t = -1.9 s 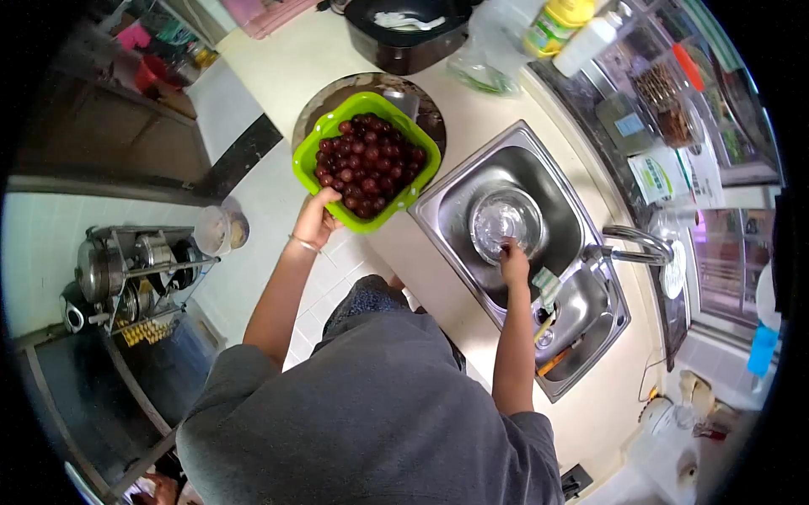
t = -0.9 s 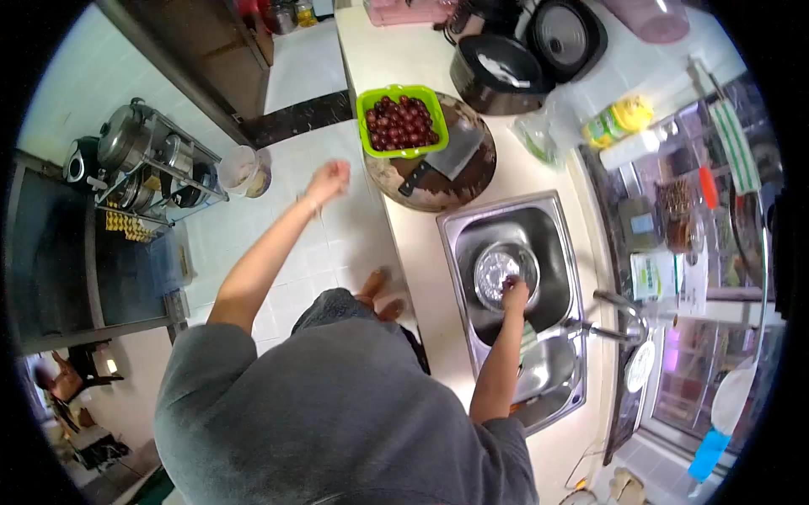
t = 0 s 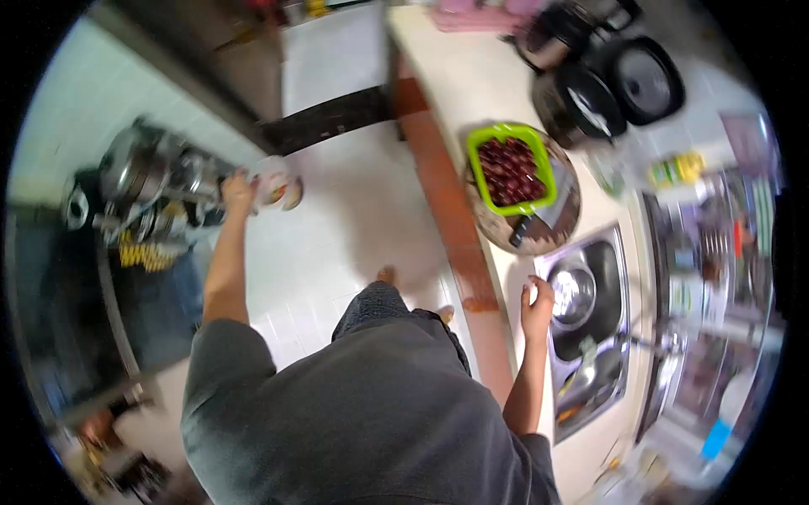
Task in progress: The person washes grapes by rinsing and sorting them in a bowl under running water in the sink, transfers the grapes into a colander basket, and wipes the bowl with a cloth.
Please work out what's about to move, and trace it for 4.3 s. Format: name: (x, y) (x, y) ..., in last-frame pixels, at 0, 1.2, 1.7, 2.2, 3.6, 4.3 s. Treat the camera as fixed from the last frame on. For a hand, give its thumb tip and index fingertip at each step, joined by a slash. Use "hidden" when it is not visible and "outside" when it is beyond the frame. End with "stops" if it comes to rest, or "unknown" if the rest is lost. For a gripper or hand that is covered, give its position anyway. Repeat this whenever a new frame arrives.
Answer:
green and white striped cloth: (588, 348) (611, 345) (595, 325) (637, 345) (574, 321) (612, 323)
left hand: (259, 180)/(245, 168) (582, 345)/(583, 341) (599, 308)/(595, 319) (632, 348)/(633, 359) (571, 322)/(566, 317) (616, 316)/(612, 320)
right hand: (527, 290)/(533, 280) (616, 347)/(609, 350) (598, 339)/(611, 328) (645, 354)/(648, 340) (580, 325)/(581, 320) (622, 331)/(618, 327)

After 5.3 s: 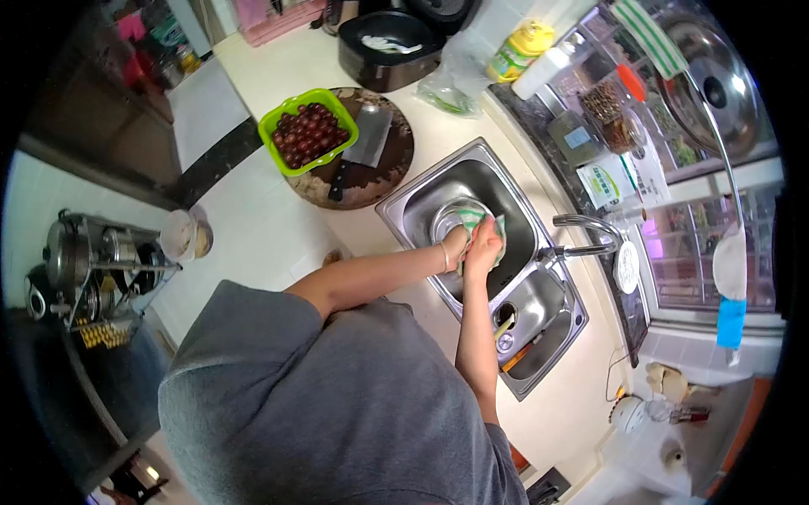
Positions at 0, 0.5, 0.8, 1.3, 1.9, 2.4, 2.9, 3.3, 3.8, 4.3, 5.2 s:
green colander basket of grapes: (308, 131) (308, 131) (308, 131) (308, 132) (290, 128) (303, 137) (338, 140) (344, 138) (332, 161) (331, 162) (352, 141)
green and white striped cloth: (480, 229) (387, 201) (224, 217) (214, 202) (241, 108) (254, 136) (272, 173) (266, 133) (308, 107) (360, 116) (411, 115)
left hand: (480, 227)/(478, 239) (373, 184)/(396, 180) (211, 207)/(226, 185) (204, 191)/(216, 173) (244, 115)/(254, 103) (305, 91)/(330, 91) (287, 124)/(317, 117) (281, 122)/(295, 109) (302, 101)/(314, 98) (368, 113)/(373, 115) (333, 88)/(343, 115)
right hand: (492, 218)/(476, 240) (403, 220)/(399, 196) (346, 161)/(337, 167) (325, 153)/(324, 158) (317, 151)/(318, 154) (341, 149)/(341, 157) (375, 164)/(376, 173) (383, 161)/(380, 170) (382, 177)/(382, 185) (381, 170)/(384, 180) (396, 152)/(399, 163)

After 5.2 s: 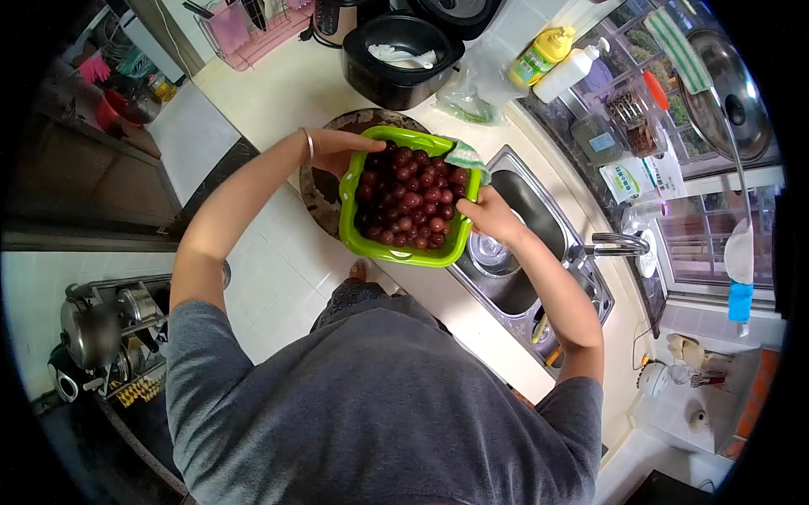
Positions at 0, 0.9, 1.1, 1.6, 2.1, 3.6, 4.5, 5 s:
green colander basket of grapes: (410, 197) (352, 189) (370, 188) (386, 148) (385, 120) (331, 190) (363, 237) (387, 284)
green and white striped cloth: (466, 159) (419, 127) (400, 138) (415, 183) (489, 200) (498, 190) (473, 145) (473, 145)
left hand: (384, 142)/(390, 164) (297, 168)/(316, 170) (316, 167)/(332, 169) (343, 159)/(358, 155) (331, 137)/(354, 131) (281, 205)/(296, 188) (316, 261)/(326, 240) (350, 321)/(353, 294)
right hand: (457, 204)/(459, 212) (429, 132)/(425, 115) (424, 146)/(403, 127) (425, 205)/(422, 177) (521, 200)/(513, 187) (514, 185)/(514, 175) (494, 268)/(491, 270) (505, 259)/(501, 260)

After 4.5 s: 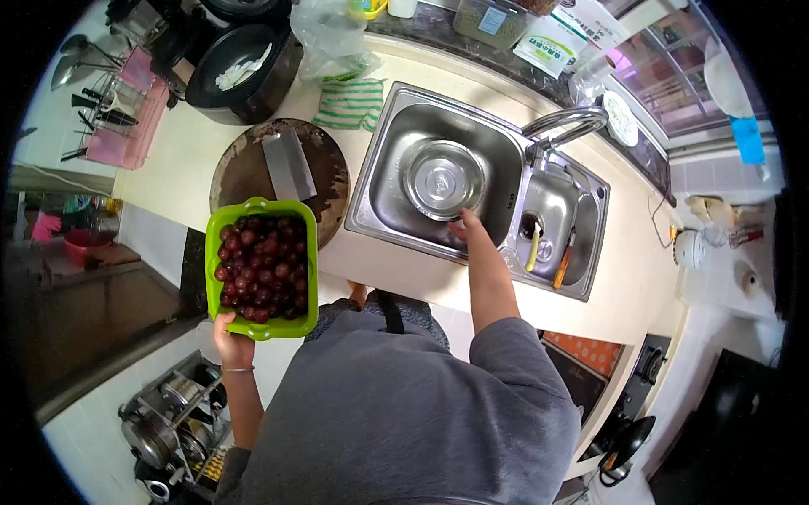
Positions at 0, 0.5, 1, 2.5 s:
green colander basket of grapes: (262, 268) (303, 300) (313, 302) (294, 330)
stainless steel bowl: (444, 179) (443, 174) (465, 177) (432, 200)
left hand: (228, 312)/(233, 288) (279, 351)/(277, 323) (289, 357)/(284, 329) (288, 375)/(287, 357)
right hand: (456, 209)/(456, 211) (461, 194)/(458, 197) (489, 199)/(507, 176) (475, 203)/(456, 181)

